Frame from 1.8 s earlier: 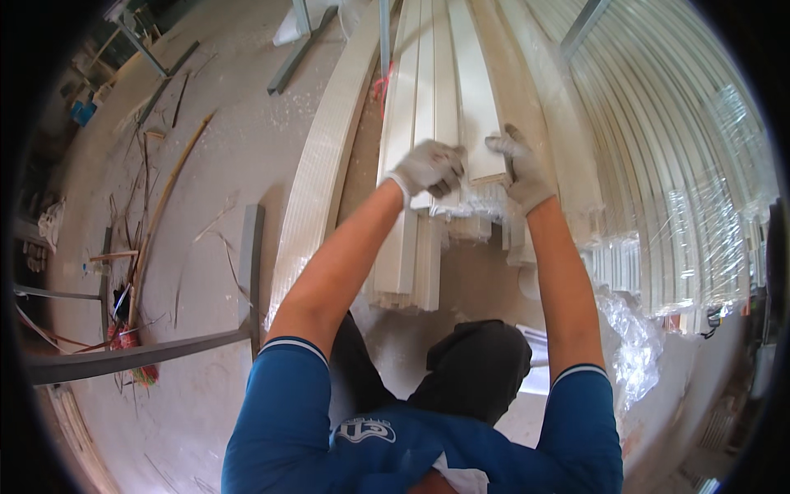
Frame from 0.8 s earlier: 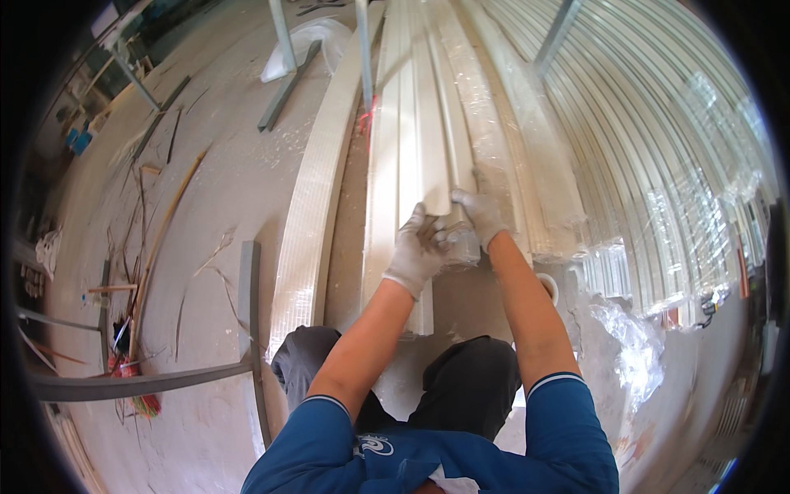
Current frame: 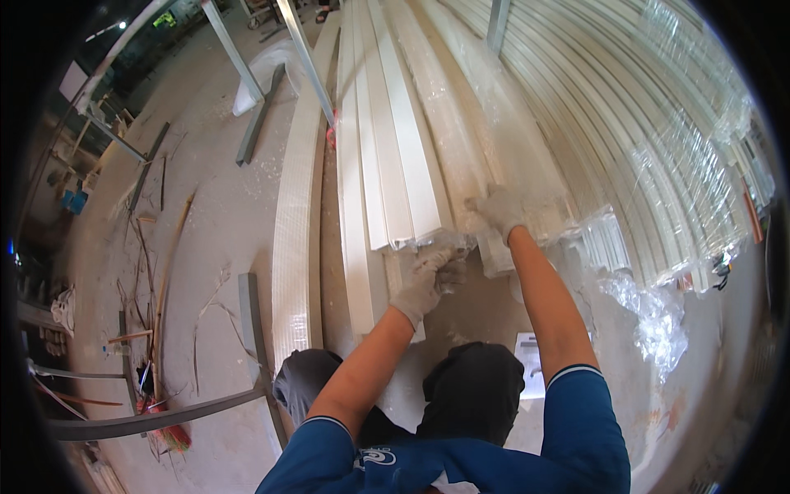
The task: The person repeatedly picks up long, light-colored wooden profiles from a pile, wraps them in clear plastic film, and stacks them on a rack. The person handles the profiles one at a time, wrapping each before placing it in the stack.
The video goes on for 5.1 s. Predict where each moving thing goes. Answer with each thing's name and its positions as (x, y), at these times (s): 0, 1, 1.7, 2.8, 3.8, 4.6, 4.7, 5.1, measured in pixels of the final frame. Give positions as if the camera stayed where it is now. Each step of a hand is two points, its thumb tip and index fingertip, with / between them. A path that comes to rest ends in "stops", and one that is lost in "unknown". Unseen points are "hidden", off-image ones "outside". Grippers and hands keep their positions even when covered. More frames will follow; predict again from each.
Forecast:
stack of cream profiles: (405, 136) (405, 136) (405, 136) (405, 136) (405, 136) (381, 135) (378, 128) (388, 113)
cream angled profile: (457, 130) (443, 114) (475, 40) (447, 107) (420, 98) hidden hidden hidden
clear plastic wrap: (463, 136) (435, 127) (458, 98) (474, 110) stops
left hand: (447, 248)/(461, 256) (457, 224)/(429, 180) (459, 106)/(451, 83) (475, 170)/(484, 169) (449, 223)/(463, 231) (403, 207)/(401, 222) (400, 202)/(405, 220) (413, 191)/(436, 213)
right hand: (468, 204)/(486, 196) (480, 172)/(478, 168) (546, 100)/(537, 84) (507, 163)/(511, 167) (439, 126)/(420, 133) (402, 162)/(409, 169) (411, 163)/(408, 167) (418, 172)/(422, 165)

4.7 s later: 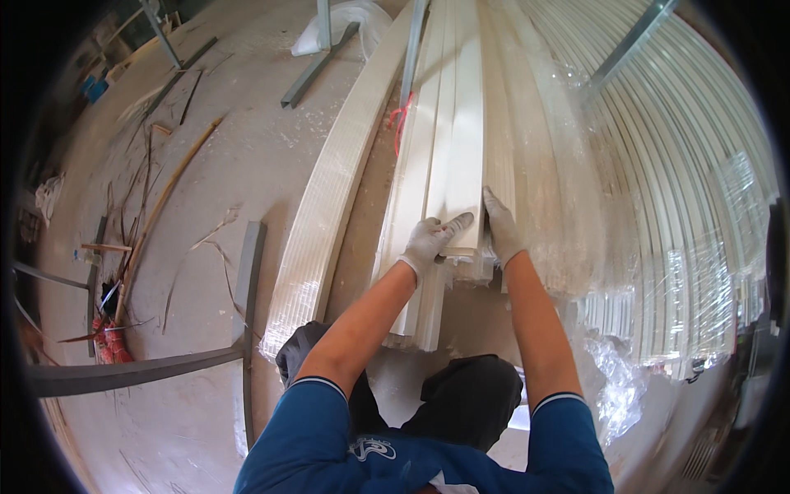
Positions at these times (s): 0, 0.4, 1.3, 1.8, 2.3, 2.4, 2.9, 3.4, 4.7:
stack of cream profiles: (465, 133) (486, 126) (496, 162) (506, 114) (500, 160) (495, 157) (495, 157) (502, 126) (500, 147)
left hand: (467, 216)/(459, 232) (492, 214)/(497, 240) (445, 248)/(463, 252) (515, 209)/(523, 219) (425, 246)/(432, 250) (420, 246)/(427, 248) (404, 240)/(412, 241) (505, 204)/(497, 230) (427, 209)/(425, 222)
right hand: (488, 183)/(475, 181) (496, 195)/(493, 187) (504, 218)/(520, 211) (534, 170)/(531, 157) (522, 220)/(534, 217) (486, 208)/(496, 195) (440, 224)/(447, 224) (527, 195)/(518, 187) (448, 246)/(454, 249)

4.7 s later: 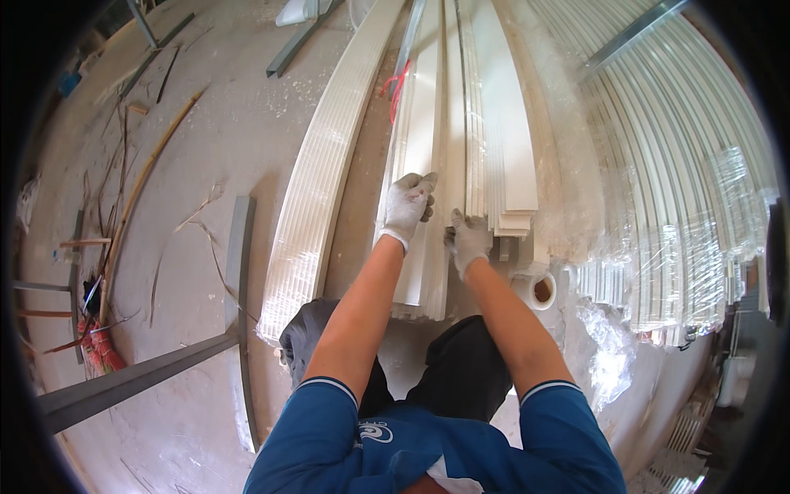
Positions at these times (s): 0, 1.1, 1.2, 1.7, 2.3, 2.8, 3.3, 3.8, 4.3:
stack of cream profiles: (510, 117) (514, 128) (514, 131) (504, 132) (508, 155) (510, 141) (503, 79) (568, 13) outside
left hand: (435, 176)/(433, 189) (531, 172)/(512, 196) (528, 174)/(507, 196) (512, 181)/(486, 182) (506, 178)/(481, 187) (524, 187)/(495, 192) (512, 186)/(510, 200) (614, 114)/(592, 136) (693, 99)/(667, 119)
right hand: (450, 214)/(455, 217) (539, 194)/(533, 212) (539, 197)/(532, 215) (539, 160)/(526, 164) (540, 172)/(520, 198) (533, 190)/(512, 196) (536, 196)/(513, 198) (629, 129)/(597, 137) (690, 127)/(652, 131)

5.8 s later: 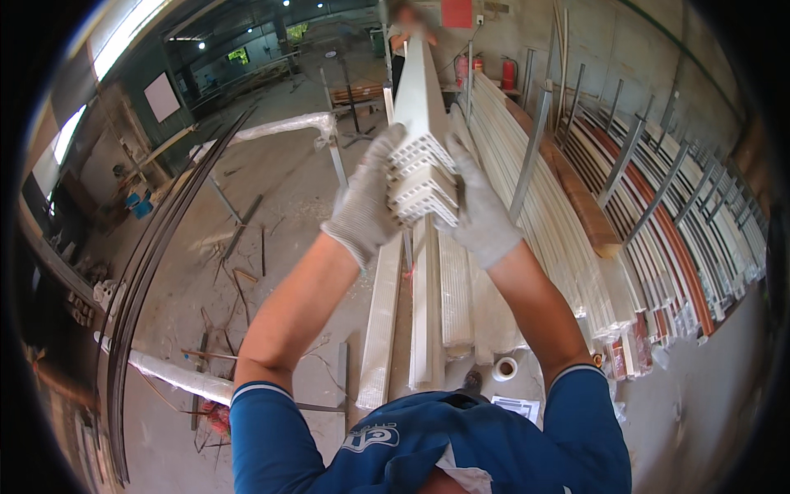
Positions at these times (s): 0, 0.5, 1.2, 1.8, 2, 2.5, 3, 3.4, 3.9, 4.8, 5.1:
stack of cream profiles: (420, 111) (324, 125) (321, 255) (383, 321) (390, 341) (390, 358) (369, 363) (372, 330) (379, 333) stops
clear plastic wrap: hidden hidden hidden hidden hidden hidden hidden hidden (492, 286) (440, 293) (426, 332)
left hand: (395, 126)/(422, 151) (238, 156)/(266, 159) (286, 347)/(302, 342) (364, 388)/(370, 385) (375, 392)/(376, 391) (376, 403)/(375, 403) (352, 425)/(360, 426) (344, 419)/(353, 421) (358, 370)/(353, 361) (424, 297)/(433, 290) (406, 378)/(410, 368)
right hand: (456, 135)/(425, 144) (282, 160)/(275, 167) (311, 336)/(308, 340) (388, 383)/(378, 388) (399, 388)/(386, 393) (396, 394)/(381, 403) (372, 411)/(369, 418) (363, 369)/(364, 367) (501, 314)/(508, 305) (467, 332)/(471, 322) (448, 316)/(453, 297)

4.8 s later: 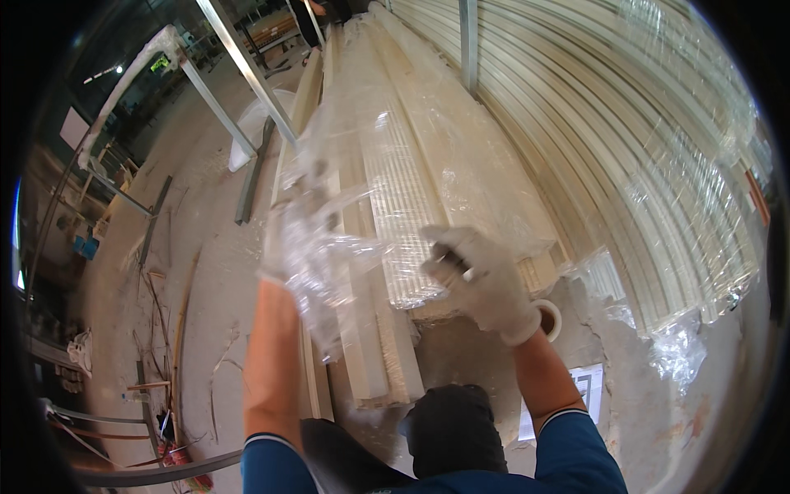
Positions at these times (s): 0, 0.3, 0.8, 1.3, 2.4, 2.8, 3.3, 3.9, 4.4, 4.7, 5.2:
clear plastic wrap: (339, 185) (316, 295) (248, 407) (228, 368) (300, 396) (313, 472) outside stops
long cream profile: (355, 266) (355, 266) (355, 266) (355, 266) (355, 266) (355, 266) (355, 266) (355, 266) (355, 266) (340, 278) (339, 267)
left hand: (285, 200)/(314, 180) (273, 438)/(285, 408) (195, 470)/(186, 459) (245, 414)/(245, 388) outside/(235, 484) outside (294, 458)/(288, 429) outside (346, 368)/(339, 351) (376, 367)/(347, 347) (370, 361)/(359, 350)
right hand: (429, 268)/(433, 234) (376, 238)/(366, 180) (296, 316)/(277, 306) (243, 345)/(228, 328) (307, 339)/(275, 317) (318, 345)/(302, 325) (355, 370)/(350, 354) (372, 284)/(374, 271) (401, 339)/(400, 331) (388, 355)/(390, 335) (366, 329)/(367, 330)

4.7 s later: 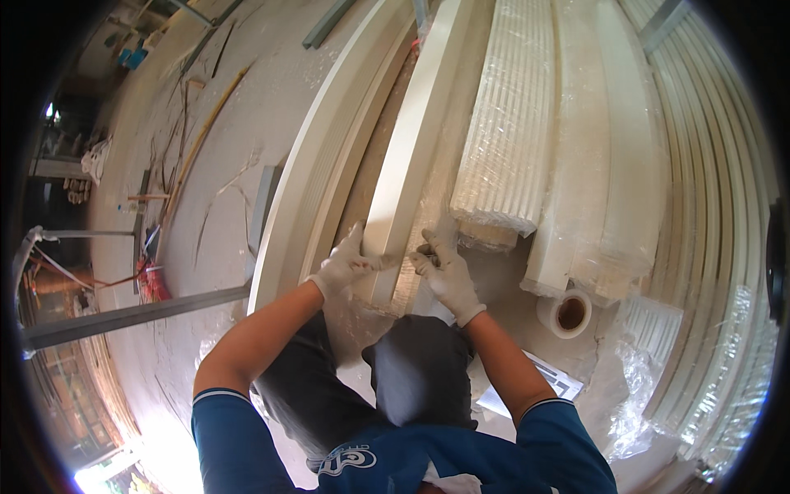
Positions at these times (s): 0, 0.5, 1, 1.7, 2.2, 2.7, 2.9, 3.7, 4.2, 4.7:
long cream profile: (407, 148) (418, 128) (444, 69) (641, 62) (642, 146) (565, 183) (560, 183) (568, 128) (585, 145) (585, 145)
plastic-wrapped profile bundle: (632, 154) (632, 154) (632, 154) (632, 154) (632, 154) (632, 154) (632, 154) (632, 154) (632, 154) (627, 132)
left hand: (393, 264)/(370, 223) (389, 252)/(382, 233) (388, 294)/(426, 226) (528, 386)/(583, 313) (567, 324)/(585, 306) (523, 322)/(517, 322) (518, 312)/(521, 305) (502, 283)/(510, 287) (506, 265)/(521, 265) (620, 212)/(616, 211)
right hand: (412, 258)/(425, 234) (404, 217)/(402, 216) (460, 230)/(430, 199) (738, 289)/(701, 227) (657, 392)/(656, 337) (494, 406)/(537, 364) (510, 379)/(545, 339) (567, 271)/(584, 246) (626, 313)/(629, 305) (642, 223)/(648, 226)

